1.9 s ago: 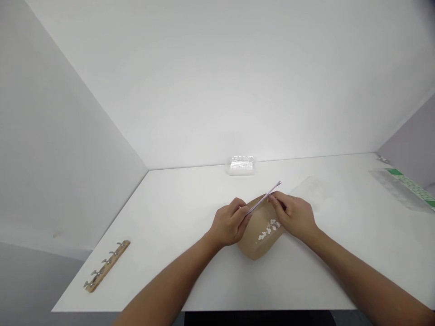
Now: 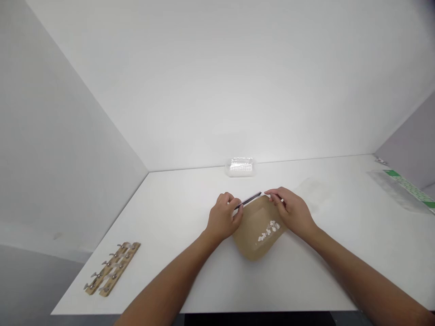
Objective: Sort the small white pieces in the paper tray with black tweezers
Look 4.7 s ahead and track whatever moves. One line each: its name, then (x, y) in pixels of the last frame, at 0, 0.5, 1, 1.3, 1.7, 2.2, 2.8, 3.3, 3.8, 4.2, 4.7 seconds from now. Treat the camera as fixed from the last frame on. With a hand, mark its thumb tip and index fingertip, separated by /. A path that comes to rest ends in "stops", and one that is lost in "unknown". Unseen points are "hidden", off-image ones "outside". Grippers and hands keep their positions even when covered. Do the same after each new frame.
wooden strip with metal pegs: (120, 269) (120, 269) (120, 269) (120, 269) (118, 275) (177, 252) (254, 194) (250, 201) (255, 204) (255, 205) (232, 191)
left hand: (240, 206)/(240, 207) (225, 196)/(234, 187) (130, 271)/(110, 264) (113, 298)/(94, 301) (118, 286)/(111, 288) (170, 271)/(166, 266) (246, 204)/(243, 196) (244, 207)/(241, 201) (248, 211)/(247, 205) (250, 214)/(249, 207) (231, 197)/(227, 193)
right hand: (274, 195)/(266, 194) (277, 190)/(271, 188) (272, 197)/(269, 196) (273, 197)/(273, 196) (269, 213)/(265, 210) (271, 208)/(268, 205) (284, 187)/(283, 187) (279, 189)/(279, 189) (273, 211)/(273, 210) (270, 218)/(268, 218) (273, 213)/(274, 215)

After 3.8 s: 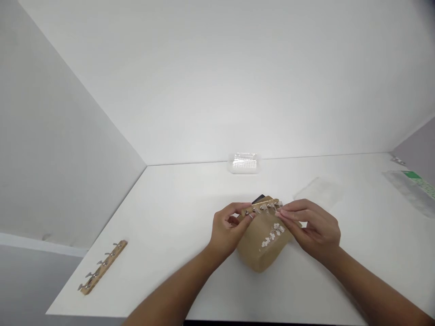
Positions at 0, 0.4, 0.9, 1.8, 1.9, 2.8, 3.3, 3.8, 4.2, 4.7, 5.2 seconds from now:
wooden strip with metal pegs: (261, 207) (262, 209) (236, 191) (243, 196) (244, 197) (251, 202) (253, 205) (257, 264) (231, 284) (239, 273) (241, 271)
left hand: (253, 215)/(252, 208) (255, 218)/(254, 210) (234, 198)/(229, 193) (240, 206)/(236, 200) (241, 207)/(237, 202) (246, 214)/(244, 213) (249, 217)/(247, 215) (252, 276)/(258, 279) (238, 295)/(239, 301) (251, 297)/(253, 289) (266, 318)/(271, 304)
right hand: (282, 217)/(283, 217) (279, 225)/(278, 228) (282, 219)/(284, 223) (268, 245)/(269, 247) (272, 241)/(274, 245) (263, 237)/(266, 245) (271, 234)/(278, 241) (292, 213)/(296, 215) (272, 240)/(274, 238) (276, 268)/(279, 268) (291, 304)/(287, 306)

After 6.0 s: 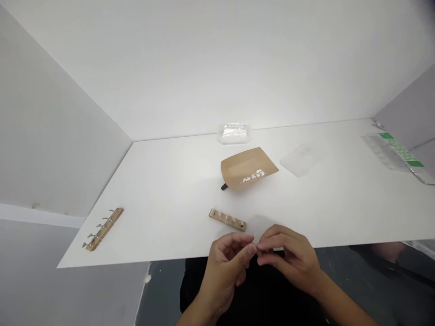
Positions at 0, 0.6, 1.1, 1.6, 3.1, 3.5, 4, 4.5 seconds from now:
left hand: (254, 246)/(251, 240) (257, 247)/(248, 244) (240, 235)/(241, 227) (238, 229)/(239, 223) (237, 232)/(245, 225) (237, 233)/(245, 227) (237, 233)/(245, 228) (238, 229)/(244, 225)
right hand: (261, 259)/(260, 250) (258, 263)/(253, 246) (250, 236)/(249, 226) (243, 225)/(241, 216) (243, 230)/(241, 216) (253, 221)/(248, 209) (253, 220)/(248, 207) (253, 222)/(247, 216)

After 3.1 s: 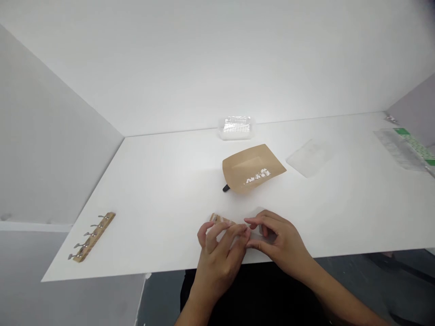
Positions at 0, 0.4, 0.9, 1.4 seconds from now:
right hand: (248, 238)/(246, 222) (260, 228)/(253, 215) (259, 227)/(254, 212) (259, 229)/(252, 222)

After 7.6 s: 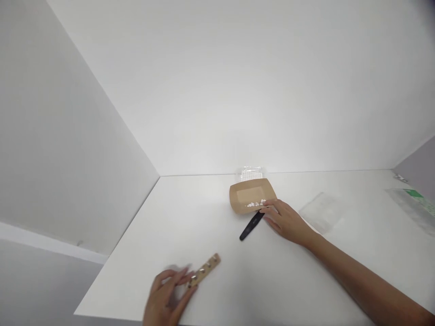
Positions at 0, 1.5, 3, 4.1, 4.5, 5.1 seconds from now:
wooden strip with metal pegs: (203, 272) (267, 245) stops
clear plastic compartment box: (322, 213) (306, 212) (298, 206) (285, 211) (285, 217) (290, 217)
left hand: (190, 285)/(187, 270) (245, 222)/(259, 208) (249, 225)/(259, 219) (251, 223)/(260, 217) (251, 224)/(261, 218) (255, 225)/(264, 220)
right hand: (270, 218)/(261, 214) (311, 196)/(309, 195) (299, 221)/(297, 194) (295, 212)/(287, 205) (290, 227)/(282, 211) (299, 231)/(284, 206)

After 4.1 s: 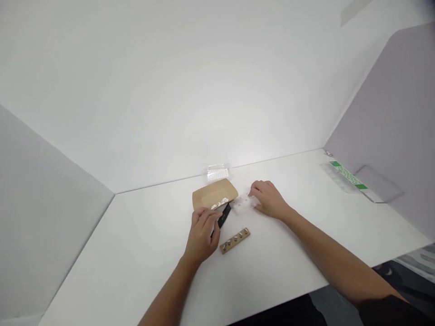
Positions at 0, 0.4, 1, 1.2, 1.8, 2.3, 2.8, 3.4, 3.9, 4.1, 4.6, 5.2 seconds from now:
clear plastic compartment box: (245, 204) (244, 209) (249, 208) (249, 207) (252, 215) (252, 217) (263, 212) (253, 198) (257, 200) (264, 201) stops
left hand: (215, 224)/(223, 216) (216, 225)/(224, 217) (220, 225)/(227, 218) (225, 224)/(231, 216) (254, 227)/(248, 205) (253, 228)/(247, 210) (255, 227)/(249, 197) (214, 209)/(218, 207) (218, 214)/(220, 201) (219, 215)/(219, 201) (220, 214)/(220, 202) (223, 216)/(225, 206)
right hand: (256, 202)/(250, 197) (254, 217)/(245, 204) (261, 218)/(246, 198) (262, 219)/(247, 197) (258, 227)/(250, 210) (257, 231)/(258, 219) (261, 208)/(254, 200) (265, 182)/(267, 173) (269, 188)/(268, 180) (274, 185)/(276, 179) (275, 195)/(275, 190) (272, 191)/(276, 191)

